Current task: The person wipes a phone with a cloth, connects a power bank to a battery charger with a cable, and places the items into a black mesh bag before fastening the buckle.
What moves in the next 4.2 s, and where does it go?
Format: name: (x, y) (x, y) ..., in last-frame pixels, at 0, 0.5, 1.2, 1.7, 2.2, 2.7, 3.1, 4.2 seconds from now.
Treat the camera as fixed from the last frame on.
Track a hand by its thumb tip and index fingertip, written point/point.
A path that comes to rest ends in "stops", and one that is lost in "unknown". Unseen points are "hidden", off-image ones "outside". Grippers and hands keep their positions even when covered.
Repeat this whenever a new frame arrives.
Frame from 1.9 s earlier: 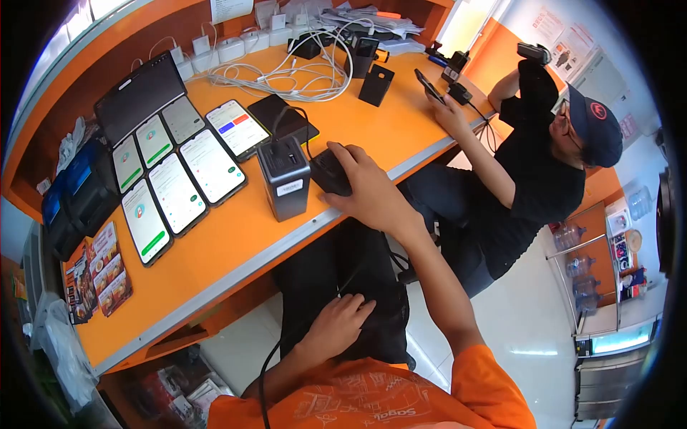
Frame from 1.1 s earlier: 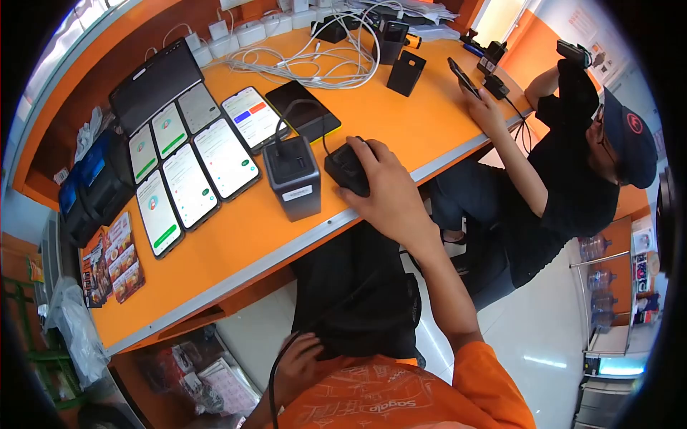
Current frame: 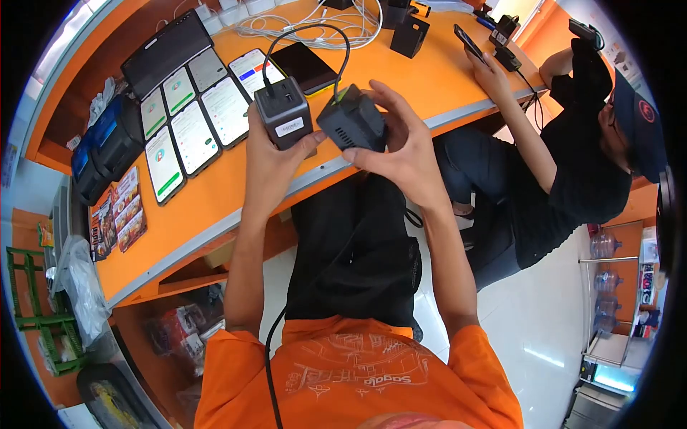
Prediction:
grey power bank: (284, 114) (309, 165) (349, 215) (349, 217) (345, 227) (355, 232) (372, 235) (485, 248)
black vented battery charger: (352, 121) (358, 155) (401, 199) (401, 209) (389, 213) (392, 218) (409, 228) hidden
long black cable: (274, 327) (274, 327) (274, 327) (274, 327) (274, 327) (274, 327) (274, 327) (294, 315)
left hand: (323, 134)/(281, 97) (330, 183)/(335, 141) (343, 227)/(362, 182) (345, 226)/(358, 179) (330, 231)/(354, 183) (345, 234)/(370, 183) (369, 237)/(381, 191) (300, 320)/(295, 320)
right hand: (346, 155)/(369, 89) (349, 197)/(365, 121) (387, 233)/(408, 174) (390, 242)/(404, 180) (380, 233)/(394, 190) (371, 241)/(391, 197) (384, 259)/(403, 205) (497, 270)/(474, 223)

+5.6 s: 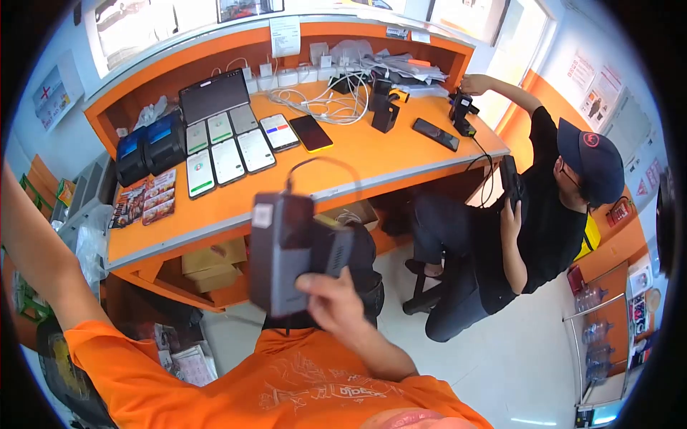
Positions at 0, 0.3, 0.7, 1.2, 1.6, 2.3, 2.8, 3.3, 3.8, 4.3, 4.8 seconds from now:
grey power bank: (281, 253) (237, 324) (312, 275) (343, 281) (375, 269) (347, 242) (300, 245) (294, 265) (296, 267) (299, 269) (303, 271)
black vented battery charger: (331, 249) (268, 302) (343, 294) (379, 304) (415, 283) (395, 243) (346, 251) (325, 278) (306, 288) (308, 280) (303, 275)
black mesh bag: (360, 295) (360, 295) (360, 295) (328, 256) (340, 282) (297, 264) (297, 283) (295, 275) (293, 262) (296, 262) (300, 265)
left hand: (95, 90)/(94, 82) (105, 124)/(105, 108) (281, 303)/(291, 286) (313, 240)/(313, 239) (341, 286)/(348, 269) (282, 270)/(288, 272) (289, 299)/(291, 294) (287, 295)/(293, 291) (285, 294)/(288, 291) (288, 297)/(290, 292) (283, 291)/(286, 286)
right hand: (298, 283)/(300, 236) (257, 340)/(245, 288) (321, 319)/(320, 287) (355, 318)/(358, 296) (393, 299)/(394, 281) (380, 269)/(375, 246) (328, 271)/(331, 252) (315, 295)/(323, 264) (300, 304)/(307, 272) (297, 295)/(316, 261) (308, 293)/(309, 260)

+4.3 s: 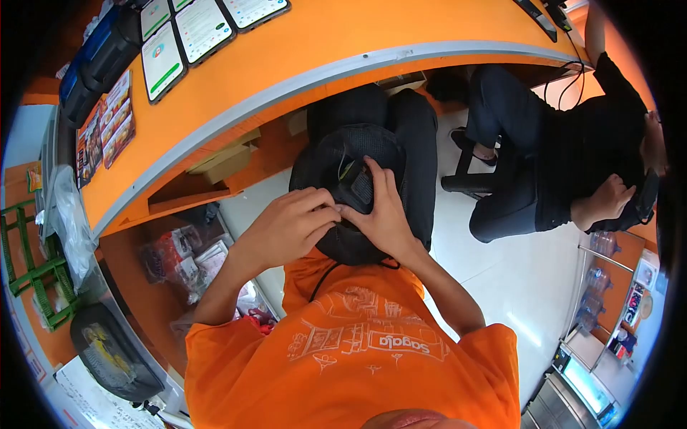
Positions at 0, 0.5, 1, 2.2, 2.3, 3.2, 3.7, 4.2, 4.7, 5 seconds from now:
black vented battery charger: (356, 188) (351, 183) (361, 184) (383, 180) (381, 194) (385, 176) (401, 192) (397, 215) (398, 190) (374, 184)
long black cable: (324, 276) (324, 276) (324, 276) (344, 276) (324, 273) (308, 233) (222, 208) (222, 208) (206, 212) (200, 202)
left hand: (331, 228)/(334, 221) (321, 215)/(325, 207) (322, 215)/(326, 206) (359, 261)/(377, 243) (340, 254)/(354, 241) (312, 278)/(328, 246) (231, 209)/(236, 205) (223, 214)/(235, 211) (196, 231)/(204, 220) (198, 230)/(202, 211)
right hand: (339, 211)/(368, 158) (358, 214)/(356, 156) (368, 201)/(365, 162) (393, 198)/(389, 172) (385, 214)/(389, 183) (386, 201)/(383, 181) (385, 208)/(396, 183) (393, 237)/(380, 202) (399, 219)/(388, 173) (373, 208)/(379, 162)

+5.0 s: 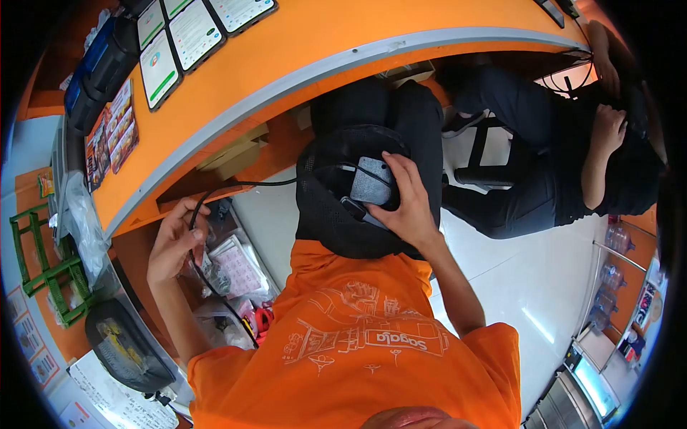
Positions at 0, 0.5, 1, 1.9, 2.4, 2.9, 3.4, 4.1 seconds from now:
black vented battery charger: (372, 181) (352, 198) (355, 198) (361, 192) (361, 192) (361, 192) hidden hidden
black mesh bag: (352, 193) (350, 196) (354, 195) (365, 199) (345, 199) (345, 196) (360, 207) (354, 209)
long black cable: (200, 204) (254, 256) stops
left hand: (199, 231)/(204, 212) (320, 175)/(323, 142) (302, 165)/(305, 149) (367, 221)/(367, 211) (403, 249)/(394, 253) (357, 245)/(359, 240) (307, 219)/(304, 220) (325, 235)/(318, 233)
right hand: (375, 205)/(378, 158) (356, 220)/(349, 177) (368, 218)/(366, 176) (416, 249)/(421, 243) (408, 277)/(407, 265) (395, 251)/(395, 244) (426, 255)/(424, 245) (380, 257)/(369, 244)

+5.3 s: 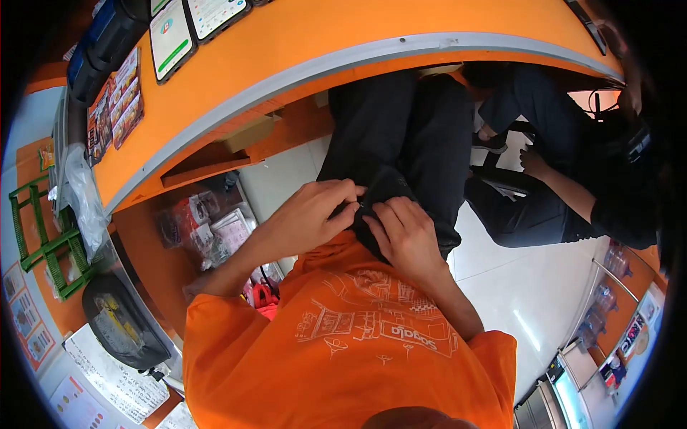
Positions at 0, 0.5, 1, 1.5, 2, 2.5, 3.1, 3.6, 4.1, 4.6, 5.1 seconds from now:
black mesh bag: (378, 209) (367, 211) (362, 206) (358, 200) (358, 197) (364, 203) (353, 222) (346, 217) (347, 212) (350, 212) (339, 213)
left hand: (353, 209)/(347, 205) (329, 202)/(337, 194) (339, 188)/(341, 185) (335, 204)/(334, 185) (335, 198)/(333, 182) (342, 180)/(353, 164) (326, 214)/(325, 198) (328, 194)/(328, 183) (308, 174)/(312, 169) (299, 176)/(303, 176) (319, 200)/(323, 186)
right hand: (371, 220)/(376, 210) (379, 228)/(380, 220) (373, 214)/(373, 207) (379, 201)/(381, 194) (375, 205)/(379, 196) (380, 201)/(383, 191) (365, 219)/(364, 211) (368, 218)/(367, 212) (372, 213)/(374, 206) (383, 234)/(379, 225) (340, 212)/(347, 202)

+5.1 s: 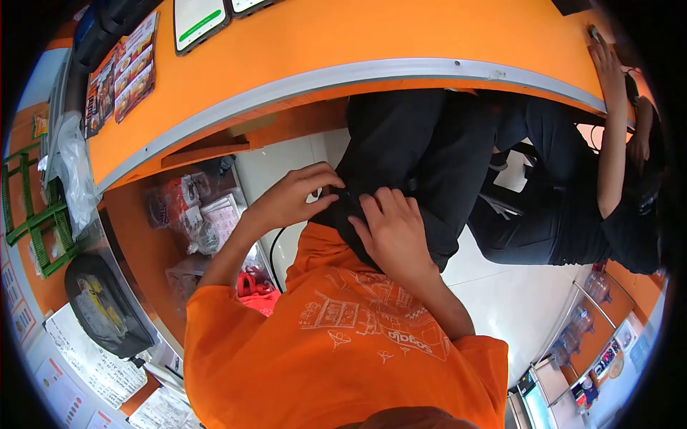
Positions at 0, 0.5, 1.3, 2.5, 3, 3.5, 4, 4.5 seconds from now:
black mesh bag: (354, 220) (366, 222) (369, 219) (379, 221) (406, 233) (395, 250) (386, 269) (395, 246)
left hand: (334, 203)/(339, 189) (348, 184)/(354, 176) (341, 177)/(339, 174) (344, 180)/(343, 180) (375, 206)/(389, 177) (360, 265)/(388, 218) (354, 245)/(339, 231) (353, 179)/(357, 169)
right hand: (357, 219)/(366, 210) (372, 217)/(377, 214) (383, 223)/(386, 217) (397, 223)/(391, 218) (418, 241)/(436, 205) (392, 264)/(410, 229) (442, 259)/(451, 258) (457, 248)/(471, 234)

